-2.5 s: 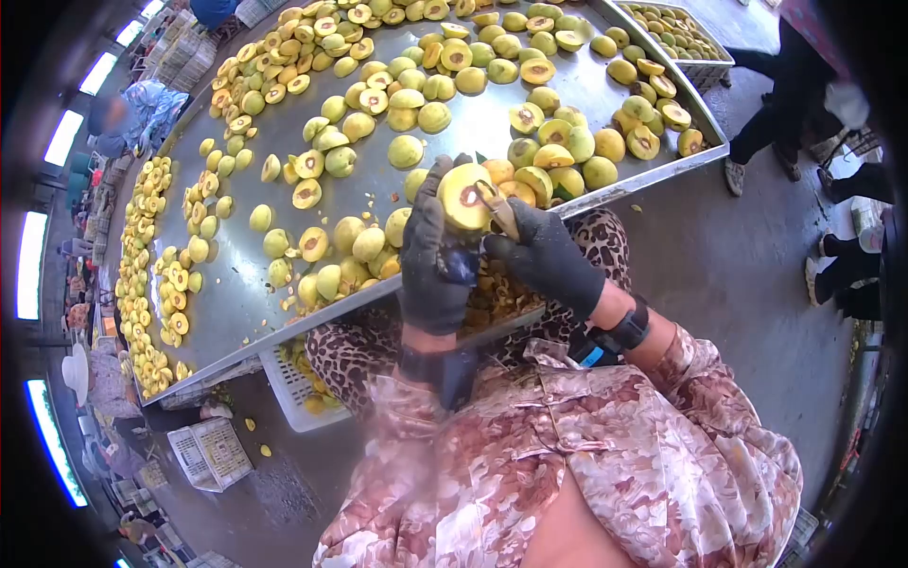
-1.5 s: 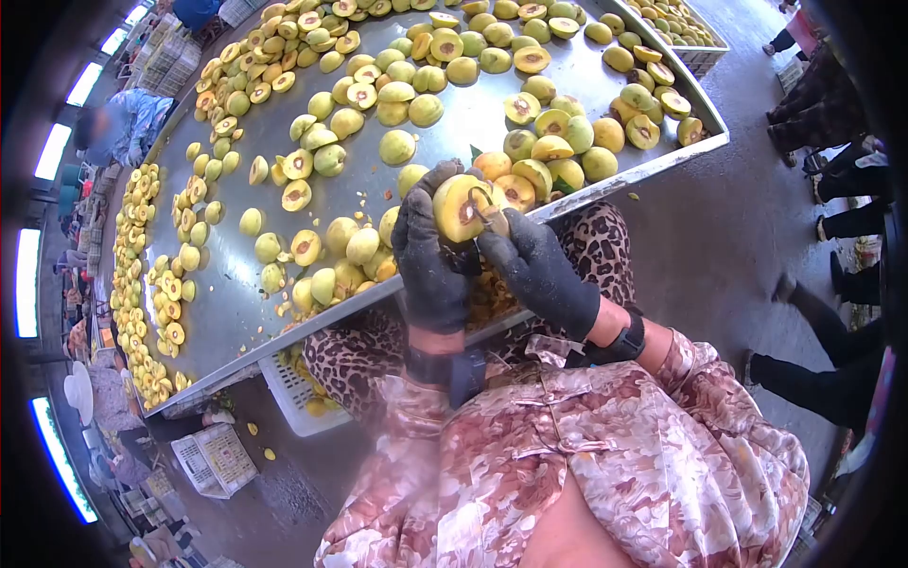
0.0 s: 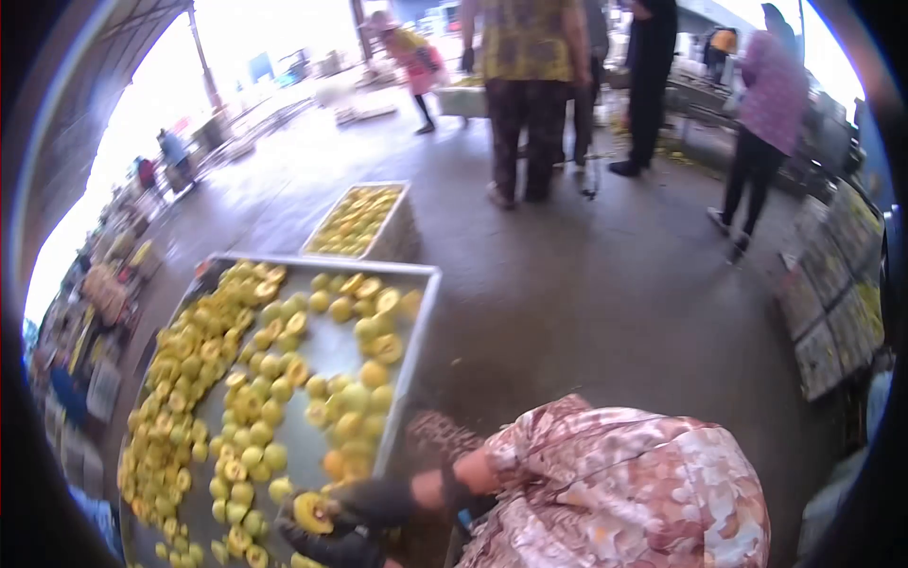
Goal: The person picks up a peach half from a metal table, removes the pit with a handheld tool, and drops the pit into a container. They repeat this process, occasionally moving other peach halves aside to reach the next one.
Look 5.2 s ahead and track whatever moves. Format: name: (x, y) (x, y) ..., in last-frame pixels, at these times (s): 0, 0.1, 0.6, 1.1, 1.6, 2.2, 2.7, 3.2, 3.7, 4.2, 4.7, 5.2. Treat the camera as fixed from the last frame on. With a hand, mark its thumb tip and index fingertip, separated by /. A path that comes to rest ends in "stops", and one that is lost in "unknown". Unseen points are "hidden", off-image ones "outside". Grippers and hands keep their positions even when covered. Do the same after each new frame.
metal pitting tool: (332, 507) (337, 508) (371, 525) (401, 538) (429, 548) (420, 472) (384, 502) (379, 515) outside (435, 517) (401, 490) (367, 505)
yellow-green peach half: (314, 513) (316, 506) (319, 512) (315, 546) hidden hidden hidden hidden hidden hidden hidden hidden
golden peach half: hidden hidden hidden hidden hidden (315, 426) (355, 512) (353, 517) outside hidden hidden hidden
yellow-green peach half: (356, 452) (356, 452) (356, 452) (356, 452) (356, 452) (356, 452) (356, 452) (356, 452) (356, 452) (334, 468) (307, 486) (340, 516)
left hand: (312, 508)/(278, 508) (296, 515)/(273, 510) (420, 423)/(414, 402) (301, 524)/(317, 508) outside (321, 430)/(317, 415) (347, 518)/(338, 497) (319, 525)/(337, 505) outside (364, 459)/(348, 440) (320, 492)/(290, 482) (347, 514)/(323, 501)
right hand: (344, 518)/(342, 515) (339, 518)/(341, 518) (348, 535)/(348, 531) (346, 547)/(335, 547) (439, 547)/(441, 539) (426, 487)/(422, 481) (386, 516)/(389, 510) (384, 530)/(373, 521) outside (441, 523)/(438, 521) (409, 504)/(394, 498) (379, 518)/(362, 510)

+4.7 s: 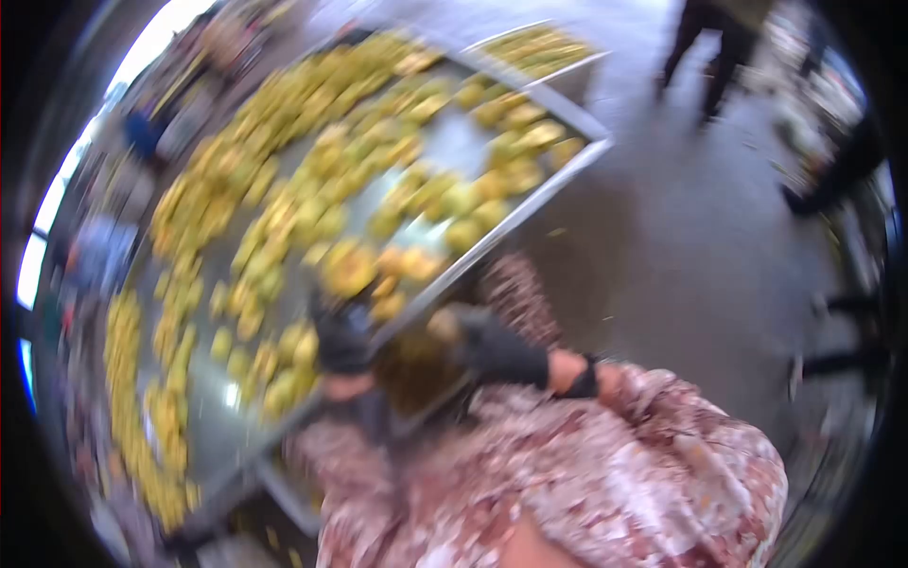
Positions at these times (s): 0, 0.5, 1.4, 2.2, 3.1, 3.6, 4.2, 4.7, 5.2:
metal pitting tool: (444, 325) (399, 322) (395, 336) (403, 373) (411, 390) (453, 371) (421, 303) (415, 325) (445, 341)
yellow-green peach half: (348, 268) (361, 321) (366, 324) hidden (233, 427) hidden hidden hidden hidden
orange-fleshed peach half: (420, 263) (420, 263) (420, 263) (420, 263) (420, 263) (421, 270) (393, 296) (388, 316) (424, 332)
left hand: (357, 281)/(331, 255) (372, 321)/(356, 294) (353, 316)/(361, 298) (353, 363)/(377, 354) (219, 428)/(217, 412) (413, 282)/(410, 249) (371, 302)/(381, 275) (350, 313)/(378, 295) (395, 329)/(416, 317)
right hand: (442, 346)/(430, 330) (402, 343)/(390, 325) (386, 363)/(375, 352) (384, 408)/(375, 404) (407, 396)/(392, 382) (457, 374)/(459, 370) (416, 324)/(419, 316) (401, 346)/(401, 345) (434, 361)/(427, 355)

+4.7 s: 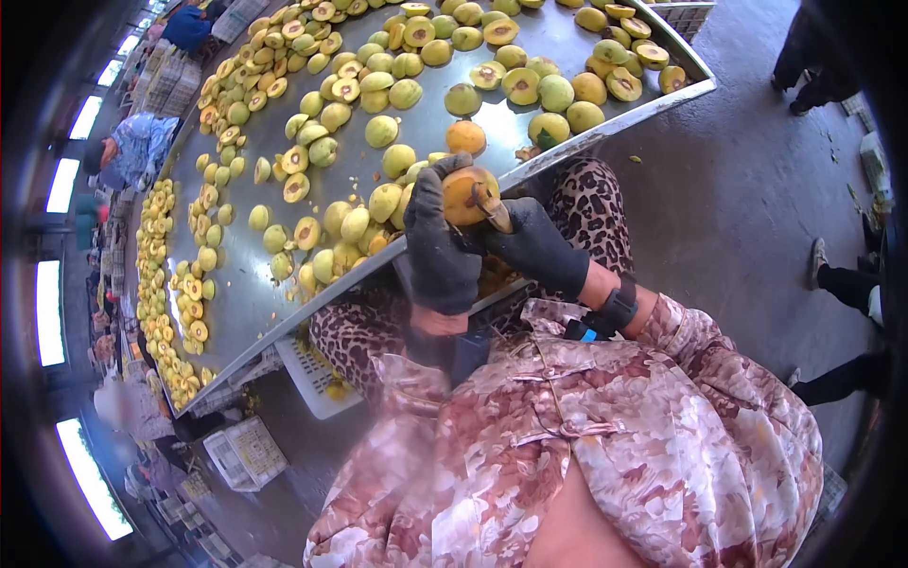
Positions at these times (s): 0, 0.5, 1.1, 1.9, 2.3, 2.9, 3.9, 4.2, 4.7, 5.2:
metal pitting tool: (495, 212) (524, 237) (470, 285) (457, 267) (494, 245) (423, 207) (444, 307) (457, 273) (478, 213) (453, 220)
orange-fleshed peach half: (468, 195) (515, 228) (445, 280) hidden hidden hidden hidden hidden hidden hidden
pale green peach half: hidden hidden hidden hidden (367, 100) (386, 199) (331, 326) hidden hidden hidden
yellow peach half: hidden hidden hidden hidden hidden hidden hidden hidden (375, 156) (418, 215)
left hand: (427, 181)/(464, 166) (479, 210)/(503, 201) (408, 247)/(443, 246) (279, 188)/(259, 177) (372, 100)/(358, 85) (376, 207)/(375, 175) (314, 311)/(336, 303) (301, 220)/(288, 206) (373, 188)/(359, 161) (420, 221)/(400, 182)
right hand: (476, 232)/(474, 231) (507, 257)/(501, 248) (466, 317)/(457, 315) (465, 270)/(468, 269) (492, 257)/(496, 246) (422, 225)/(432, 213) (461, 307)/(455, 297) (473, 260)/(469, 258) (487, 233)/(488, 226) (449, 242)/(458, 233)

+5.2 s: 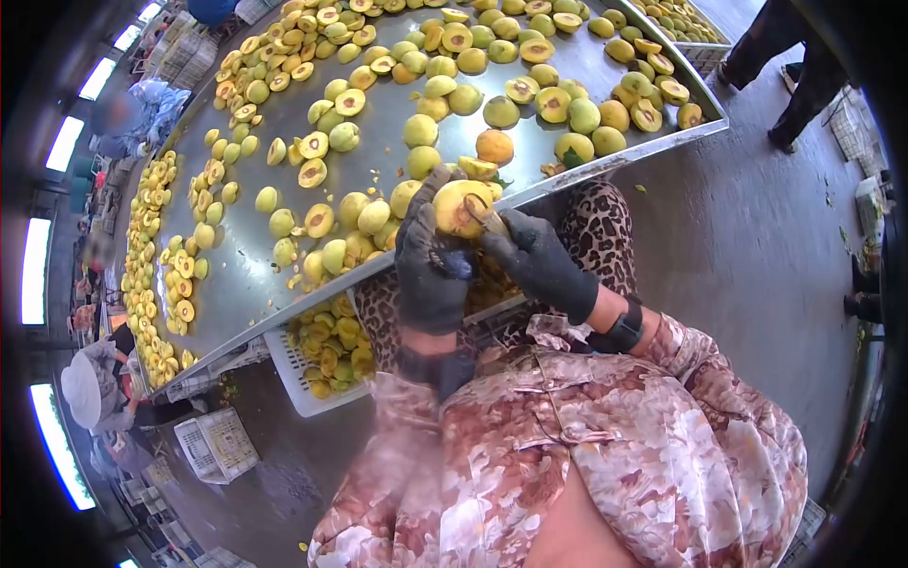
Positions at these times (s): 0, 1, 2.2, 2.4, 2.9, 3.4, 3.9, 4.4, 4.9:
metal pitting tool: (490, 220) (509, 264) (493, 190) (492, 194) (496, 203) (491, 229) (463, 344) (492, 262) (482, 216)
yellow peach half: (461, 209) (521, 236) hidden hidden hidden hidden hidden hidden hidden
orange-skinned peach half: (494, 148) (494, 148) (466, 170) (460, 185) (476, 189) (472, 211) (412, 268) hidden hidden
yellow peach half: hidden hidden hidden hidden hidden hidden hidden (416, 196) (454, 199)
left hand: (463, 214)/(447, 174) (474, 195)/(508, 204) (440, 161)/(461, 142) (418, 174)/(453, 155) (429, 179)/(468, 161) (421, 191)/(465, 186) (383, 251)/(402, 258) (410, 201)/(409, 173) (406, 206)/(432, 171)
right hand: (483, 240)/(491, 234) (500, 285)/(470, 272) (487, 209)/(492, 206) (484, 213)/(489, 210) (487, 222)/(486, 204) (482, 247)/(478, 230) (476, 338)/(467, 338) (498, 272)/(506, 264) (480, 241)/(475, 226)

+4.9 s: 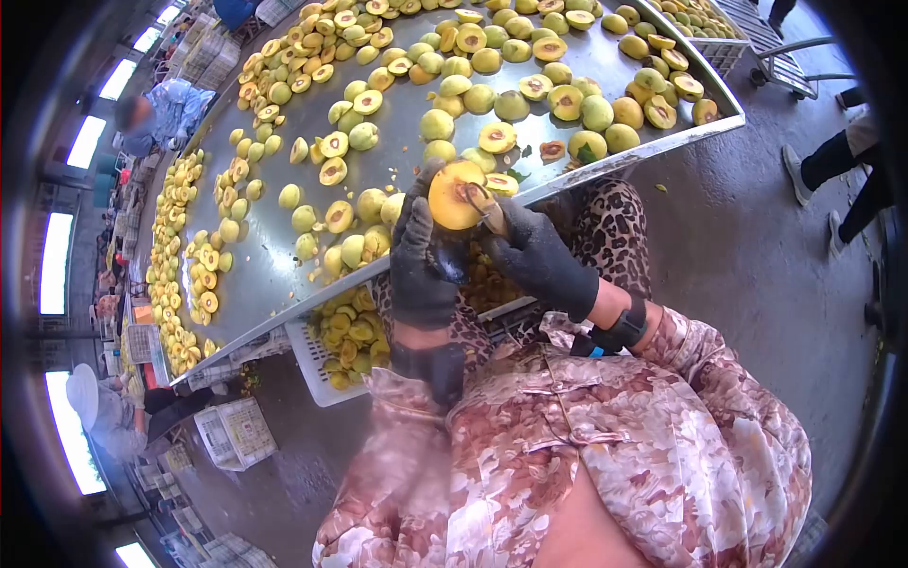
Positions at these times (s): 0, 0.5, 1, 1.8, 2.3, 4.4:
metal pitting tool: (488, 212) (490, 232) (494, 241) (511, 248) (640, 94) (593, 100)
yellow peach half: (458, 195) (464, 220) (466, 218) (313, 349) hidden hidden
peach half with dark pit: (333, 143) (333, 143) (333, 143) (333, 143) (345, 127) hidden
peach half with dark pit: (332, 170) (332, 170) (332, 170) (332, 170) (356, 152) hidden
left hand: (411, 202)/(438, 169) (413, 192)/(461, 190) (428, 190)/(471, 193) (265, 341)/(272, 327) (341, 174)/(337, 158) (364, 196)/(360, 187)
right hand: (485, 236)/(481, 222) (504, 251)/(496, 229) (482, 266)/(483, 272) (523, 251)/(522, 250) (634, 94)/(630, 88) (590, 110)/(594, 105)

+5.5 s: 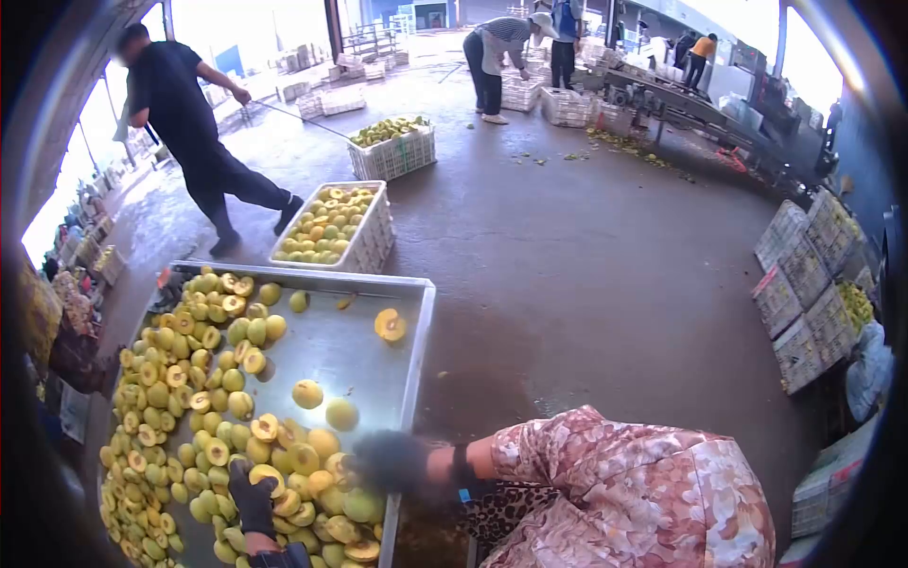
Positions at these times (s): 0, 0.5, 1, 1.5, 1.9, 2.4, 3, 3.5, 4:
metal pitting tool: hidden (340, 546) outside outside (396, 563) (401, 524) (378, 547) outside outside
yellow peach half: (265, 481) outside outside outside hidden hidden hidden hidden hidden
golden peach half: hidden hidden hidden hidden hidden (280, 433) (343, 559) outside outside
left hand: (265, 480)/(238, 457) outside outside outside outside (288, 433)/(272, 419) outside/(322, 557) outside/(333, 567) outside/(347, 559)
right hand: (363, 474)/(361, 465) (355, 560)/(349, 545) outside outside (398, 564)/(394, 557) (409, 526)/(402, 523) (390, 559)/(383, 548) outside outside/(368, 566)

